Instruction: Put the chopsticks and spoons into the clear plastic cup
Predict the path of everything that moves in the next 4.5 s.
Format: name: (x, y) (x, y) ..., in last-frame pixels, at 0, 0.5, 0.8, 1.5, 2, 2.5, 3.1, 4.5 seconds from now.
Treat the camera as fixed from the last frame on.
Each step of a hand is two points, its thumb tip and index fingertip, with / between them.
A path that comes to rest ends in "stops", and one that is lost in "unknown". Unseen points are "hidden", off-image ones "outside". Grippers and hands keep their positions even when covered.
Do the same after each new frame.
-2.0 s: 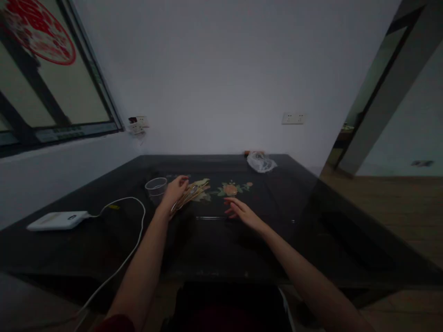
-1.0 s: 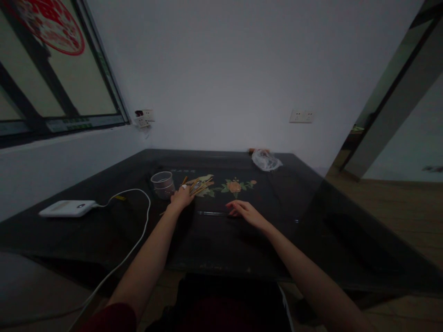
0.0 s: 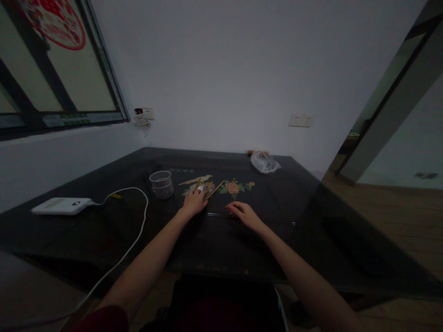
white ceramic spoon: (200, 189) (207, 193) (206, 193) (218, 195) (242, 201) (243, 201) stops
metal spoon: hidden hidden hidden (227, 191) (247, 195) (250, 194) (252, 197) (255, 201)
bunch of wooden chopsticks: (206, 196) (213, 201) (210, 202) (220, 206) (242, 206) (245, 207) (246, 208) (251, 216)
left hand: (207, 201)/(206, 193) (212, 198)/(210, 190) (208, 198)/(206, 191) (220, 203)/(220, 201) (240, 224)/(246, 211) (243, 225)/(248, 210) (242, 223)/(247, 210) (245, 232)/(255, 224)
right hand: (229, 207)/(226, 210) (224, 215)/(221, 207) (219, 215)/(216, 203) (217, 213)/(216, 206) (247, 222)/(241, 209) (250, 222)/(246, 210) (250, 219)/(247, 210) (256, 212)/(258, 217)

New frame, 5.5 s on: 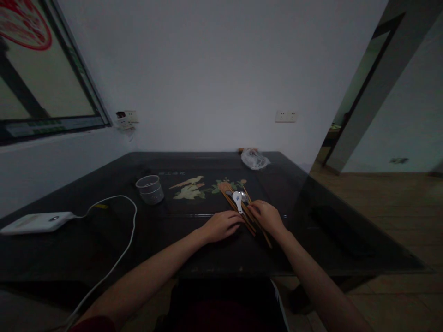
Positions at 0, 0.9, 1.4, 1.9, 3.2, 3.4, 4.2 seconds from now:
clear plastic cup: (150, 189) (150, 189) (150, 190) hidden (216, 199) stops
left hand: (238, 227)/(246, 224) (123, 185)/(133, 179) (135, 185)/(144, 187) unknown

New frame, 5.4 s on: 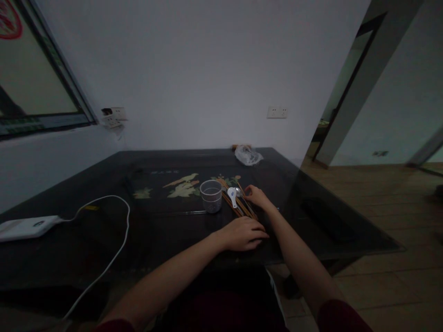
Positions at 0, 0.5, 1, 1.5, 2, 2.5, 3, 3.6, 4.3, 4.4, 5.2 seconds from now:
small bunch of wooden chopsticks: (247, 201) (248, 202) (251, 200) (256, 202) (261, 184) (257, 178) (254, 179) (260, 175) (250, 178) (249, 179) (251, 182)
left hand: (261, 243)/(270, 240) (260, 242)/(269, 235) (260, 235)/(265, 224) (257, 229)/(258, 218) (255, 223)/(258, 216) (253, 223)/(257, 218) (253, 223)/(258, 218) (243, 202)/(247, 193) (245, 201)/(245, 200) (245, 201)/(245, 201) (210, 180)/(211, 172)
right hand: (244, 197)/(246, 193) (244, 199)/(245, 192) (250, 200)/(248, 191) (252, 194)/(250, 192) (257, 174)/(257, 177) (253, 175)/(253, 177) (249, 180)/(250, 181) (254, 175)/(254, 176) (247, 180)/(244, 177) (247, 180)/(245, 177) (253, 174)/(252, 175)

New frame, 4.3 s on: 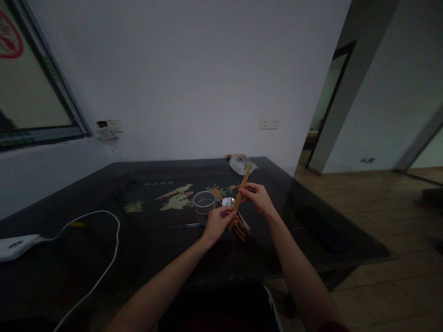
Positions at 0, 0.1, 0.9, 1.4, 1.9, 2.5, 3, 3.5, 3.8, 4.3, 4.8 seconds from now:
small bunch of wooden chopsticks: (242, 189) (242, 190) (243, 193) (244, 189) (218, 173) (208, 186) stops
left hand: (238, 212)/(238, 212) (238, 212)/(238, 212) (203, 193)/(204, 184) (209, 217)/(193, 191) (210, 218)/(201, 200) (211, 219)/(206, 201) stops
right hand: (239, 191)/(237, 189) (239, 191)/(238, 188) (246, 185)/(245, 186) (247, 182)/(248, 183) (216, 171)/(218, 173) (206, 188)/(207, 190) (207, 188)/(209, 191) (206, 188)/(209, 192) (206, 187)/(209, 191) (206, 182)/(208, 184) (206, 183)/(207, 185)

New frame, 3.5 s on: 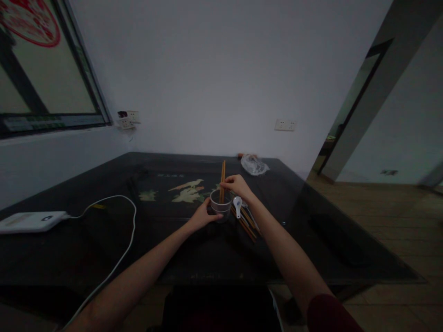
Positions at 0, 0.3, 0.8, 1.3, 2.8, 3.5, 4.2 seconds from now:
right hand: (220, 184)/(223, 188) (220, 184)/(223, 188) (220, 179)/(222, 181) (220, 180)/(221, 181) (238, 213)/(239, 207) (244, 211)/(244, 207) (249, 206)/(248, 205)

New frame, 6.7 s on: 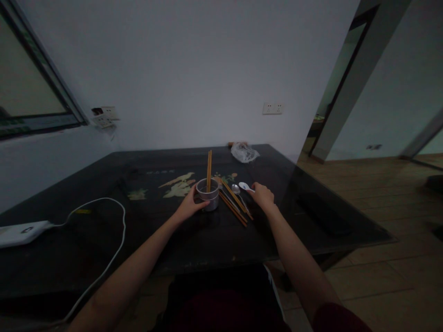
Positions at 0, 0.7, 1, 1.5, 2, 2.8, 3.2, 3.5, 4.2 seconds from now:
clear plastic cup: (208, 195) (207, 194) (207, 194) (201, 183) stops
bunch of wooden chopsticks: (234, 207) (234, 207) (234, 207) (234, 207) (224, 197) (235, 181) (222, 174) stops
left hand: (209, 201)/(203, 181) (210, 201)/(203, 182) (210, 202)/(202, 182) (195, 195)/(197, 187) (227, 229)/(233, 229) (225, 185)/(226, 188) (224, 185)/(226, 184) (223, 185)/(225, 185) (224, 190)/(224, 190)
right hand: (248, 190)/(252, 189) (249, 186)/(253, 184) (244, 184)/(244, 185) (225, 203)/(229, 199) (226, 201)/(228, 198) (233, 185)/(235, 187) (225, 193)/(226, 192) (224, 193)/(225, 192) (221, 195)/(224, 199)

